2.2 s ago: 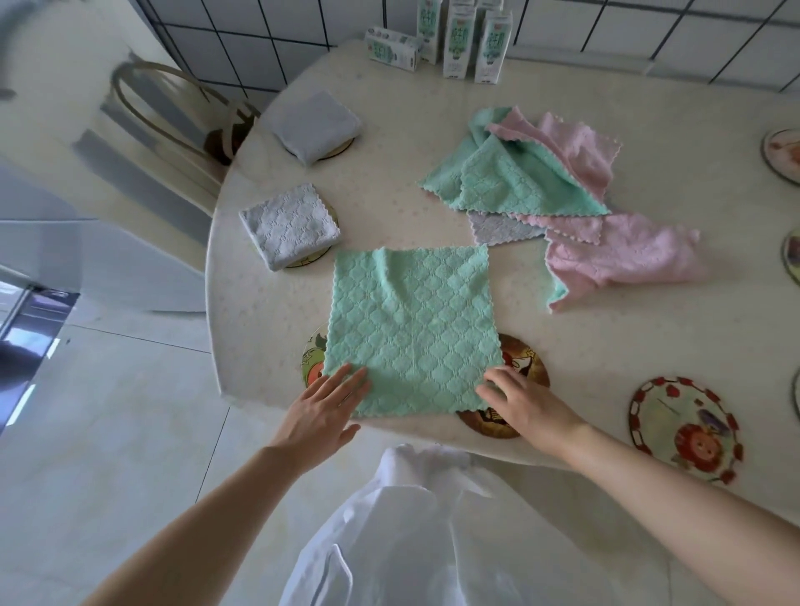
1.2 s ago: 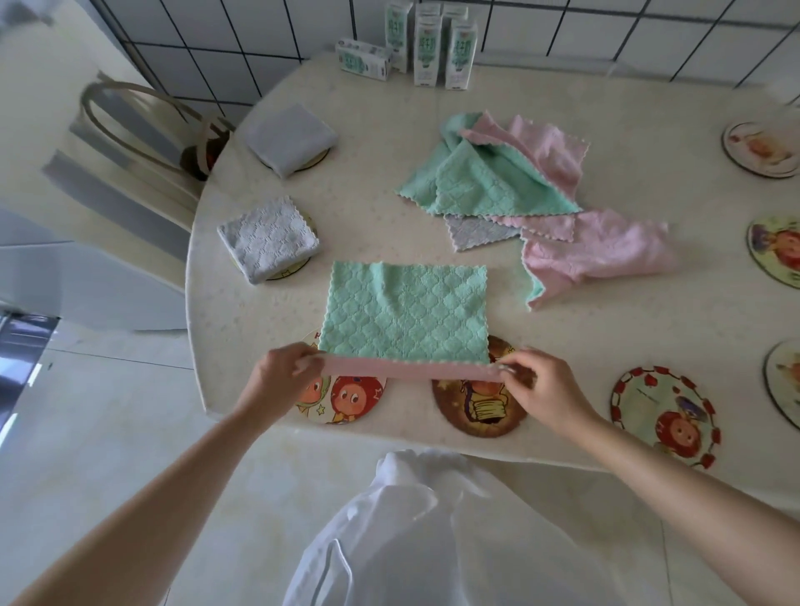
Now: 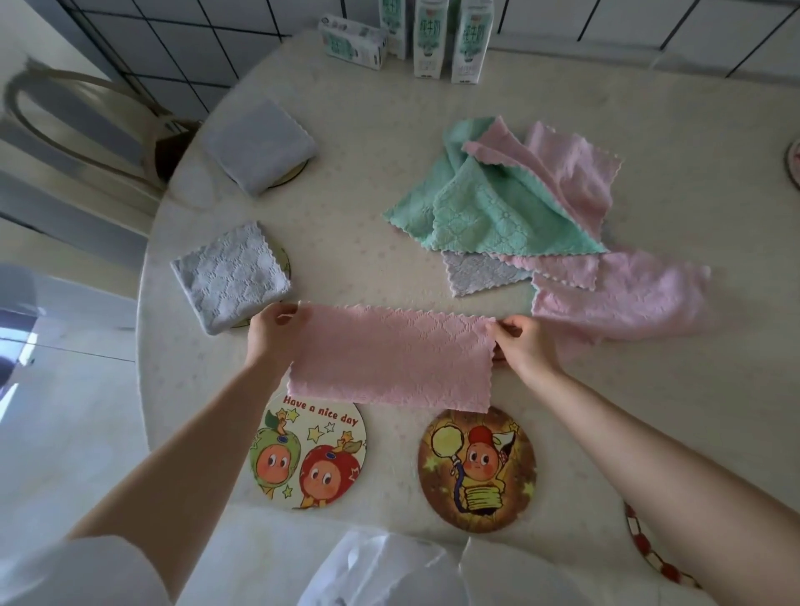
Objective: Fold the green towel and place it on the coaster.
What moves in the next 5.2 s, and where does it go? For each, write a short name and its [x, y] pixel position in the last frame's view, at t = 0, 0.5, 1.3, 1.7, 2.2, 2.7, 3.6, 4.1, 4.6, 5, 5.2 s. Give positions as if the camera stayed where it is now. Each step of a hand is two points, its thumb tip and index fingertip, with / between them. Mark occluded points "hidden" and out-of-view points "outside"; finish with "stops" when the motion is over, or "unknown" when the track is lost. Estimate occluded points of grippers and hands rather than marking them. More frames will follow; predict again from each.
green and pink towel: [392, 357] [391, 358] [393, 372] [396, 413] [392, 500] [382, 488] [378, 434] stops
left hand: [303, 307]/[302, 306] [391, 436]/[394, 387] [327, 428]/[309, 381] [400, 476]/[405, 422] [383, 531]/[406, 500] [357, 503]/[377, 480] [346, 411]/[348, 447] [349, 417]/[346, 455] [345, 417]/[339, 459] stops
right hand: [487, 322]/[493, 329] [448, 417]/[413, 382] [498, 434]/[463, 409] [470, 479]/[453, 475] [465, 506]/[432, 486] [456, 501]/[423, 470] [419, 406]/[437, 415] [425, 382]/[429, 360] [415, 381]/[414, 368] [416, 364]/[418, 364] [413, 357]/[420, 357]

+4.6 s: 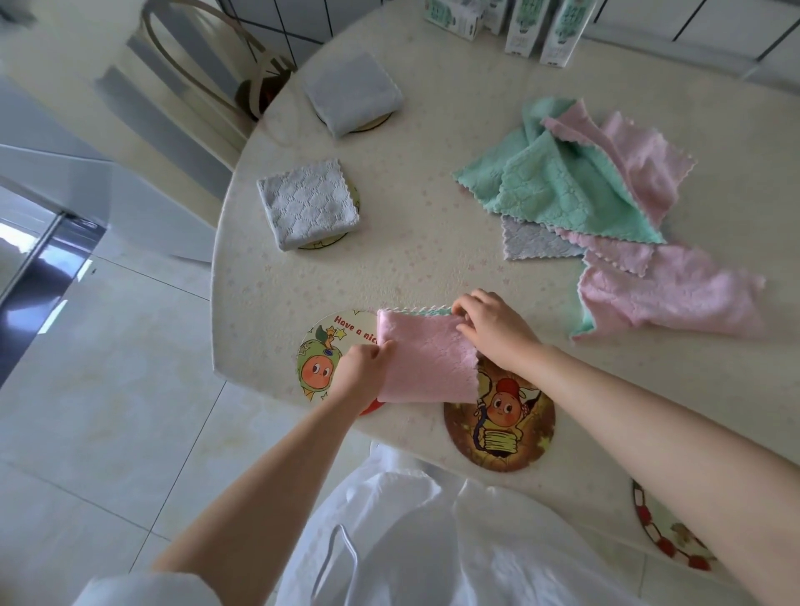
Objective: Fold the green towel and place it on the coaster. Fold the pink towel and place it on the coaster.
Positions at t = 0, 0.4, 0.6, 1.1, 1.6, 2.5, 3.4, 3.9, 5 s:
green and pink towel: [428, 356] [428, 355] [427, 354] [426, 351] [424, 353] [354, 360] [350, 363] [353, 356] [353, 356]
pink and green towel: [668, 294] [668, 294] [668, 294] [668, 294] [668, 294] [668, 294] [668, 294] [668, 294] [711, 301]
left hand: [389, 342]/[380, 373] [388, 339]/[379, 372] [388, 337]/[381, 370] [414, 364]/[420, 331] [374, 351]/[370, 327] [318, 374]/[319, 369] [384, 351]/[384, 329] [582, 347]/[585, 327] [710, 273]/[705, 261]
right hand: [457, 325]/[458, 314] [461, 310]/[463, 310] [459, 304]/[466, 305] [446, 358]/[445, 331] [466, 374]/[482, 349] [396, 349]/[401, 339] [522, 362]/[517, 354] [724, 346]/[711, 340] [795, 275]/[797, 278]

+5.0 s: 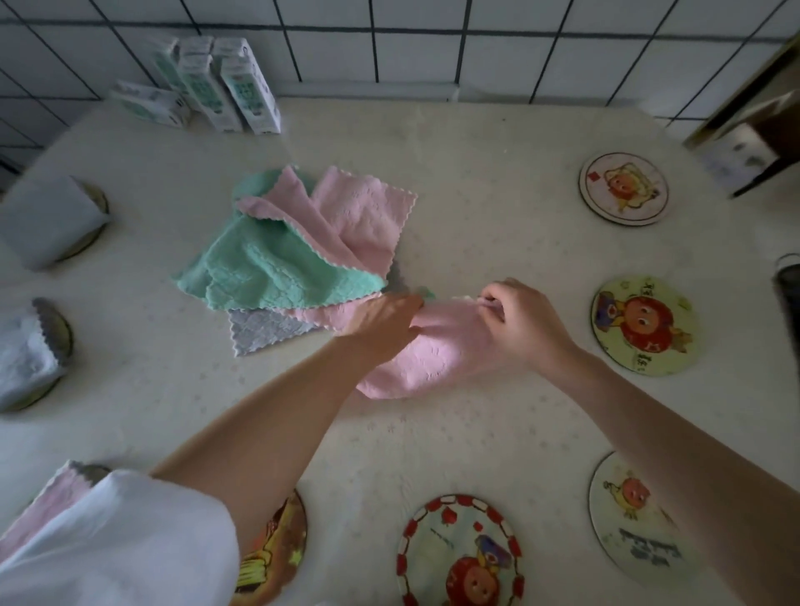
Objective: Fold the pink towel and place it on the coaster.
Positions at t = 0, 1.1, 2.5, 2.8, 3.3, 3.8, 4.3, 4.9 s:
pink and green towel: [434, 346] [312, 384] [347, 437] [347, 425] stops
left hand: [420, 321]/[418, 307] [176, 424]/[177, 409] [235, 430]/[236, 425] [239, 406]/[239, 403] [244, 389]/[239, 397] [302, 495]/[321, 456] [259, 535]/[252, 479] [301, 543]/[313, 489]
right hand: [480, 308]/[485, 310] [445, 391]/[448, 377] [448, 400]/[444, 395] [441, 377]/[441, 375] [439, 367]/[439, 369] [389, 455]/[366, 430] [480, 506]/[423, 469] [455, 494]/[414, 454]

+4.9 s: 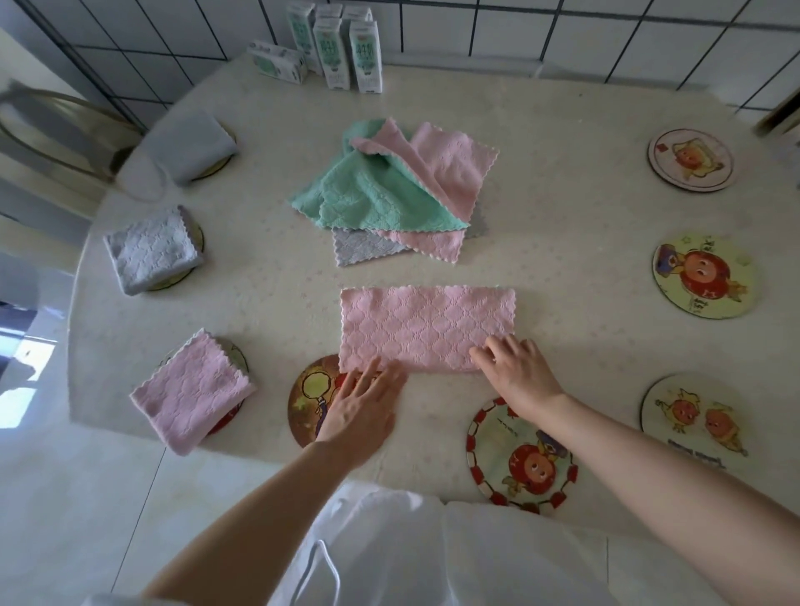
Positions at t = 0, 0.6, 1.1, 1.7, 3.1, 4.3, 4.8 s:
pink and green towel: [428, 327] [419, 345] [432, 389] [421, 351] [417, 345] [420, 352] [340, 399]
left hand: [389, 411]/[398, 374] [438, 417]/[444, 379] [405, 444]/[425, 417] [393, 345]/[394, 377] [394, 380]/[368, 354] [381, 320]/[374, 312] [294, 393]/[291, 387]
right hand: [521, 392]/[487, 356] [454, 418]/[436, 405] [507, 407]/[461, 397] [458, 350]/[480, 367] [435, 317]/[461, 301] [447, 351]/[452, 361] [376, 388]/[390, 387]

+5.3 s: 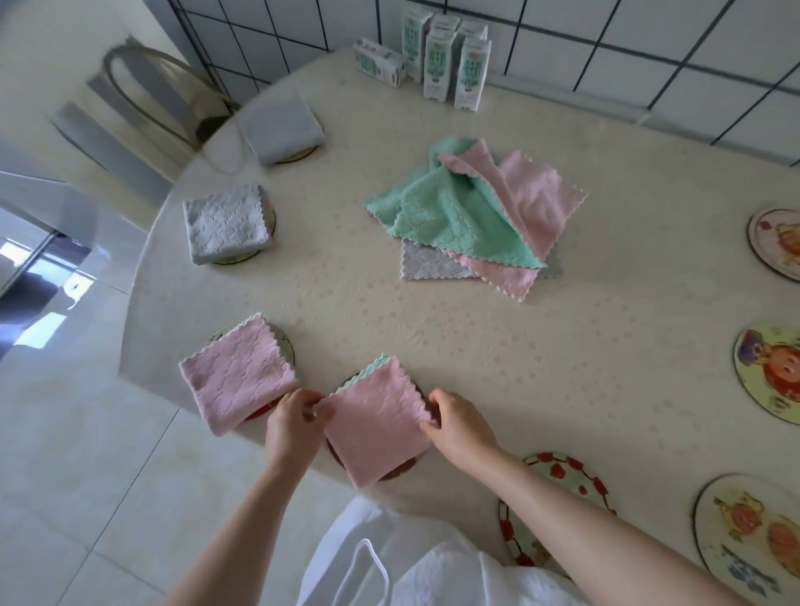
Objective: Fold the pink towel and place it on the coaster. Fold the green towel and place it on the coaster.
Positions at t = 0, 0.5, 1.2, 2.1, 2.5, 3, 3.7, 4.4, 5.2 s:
green and pink towel: [466, 216] [466, 216] [481, 210] [521, 210] [561, 284] [684, 272] [592, 447] [591, 418] [574, 392]
left hand: [328, 410]/[325, 405] [371, 331]/[375, 316] [472, 203]/[498, 181] [425, 134]/[431, 131] [478, 181]/[480, 170] [552, 198]/[568, 183] [479, 507]/[496, 504] [495, 383]/[497, 375] [491, 337]/[492, 335]
right hand: [421, 418]/[431, 410] [505, 317]/[496, 314] [527, 228]/[522, 232] [592, 189]/[592, 187] [660, 297]/[663, 268] outside [692, 556]/[675, 543] [705, 427]/[698, 422] [672, 383]/[666, 381]

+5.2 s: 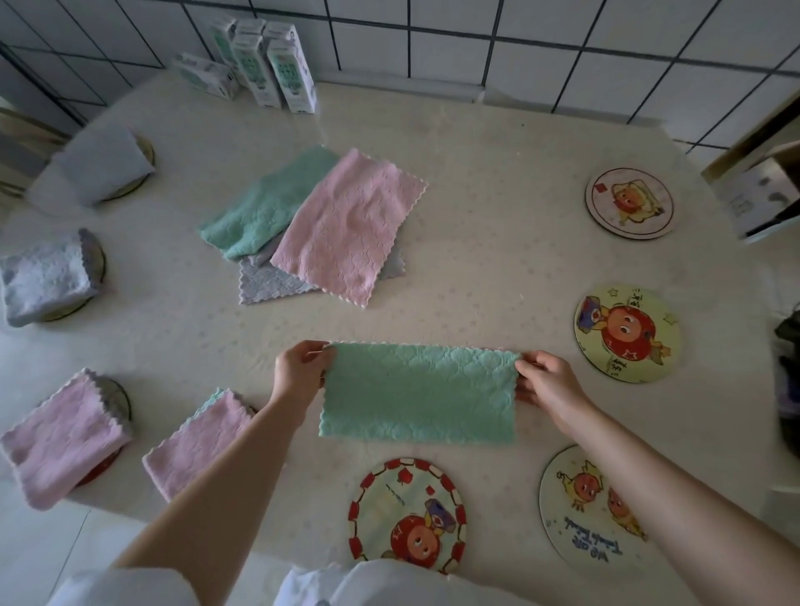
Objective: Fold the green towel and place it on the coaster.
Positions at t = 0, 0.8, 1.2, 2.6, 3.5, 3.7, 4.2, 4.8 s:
green and pink towel: [419, 392] [426, 392] [418, 390] [415, 407] [417, 416] [407, 400] [406, 397] [409, 393]
left hand: [331, 351]/[332, 348] [371, 405]/[375, 385] [386, 477]/[392, 424] [418, 475]/[427, 427] [372, 451]/[394, 436] [376, 413]/[373, 440] [373, 390]/[369, 405] [363, 352]/[356, 357]
right hand: [515, 364]/[509, 364] [497, 399]/[491, 370] [495, 460]/[449, 420] [434, 487]/[424, 479] [475, 463]/[451, 431] [448, 406]/[459, 421] [439, 373]/[448, 380] [443, 357]/[450, 358]

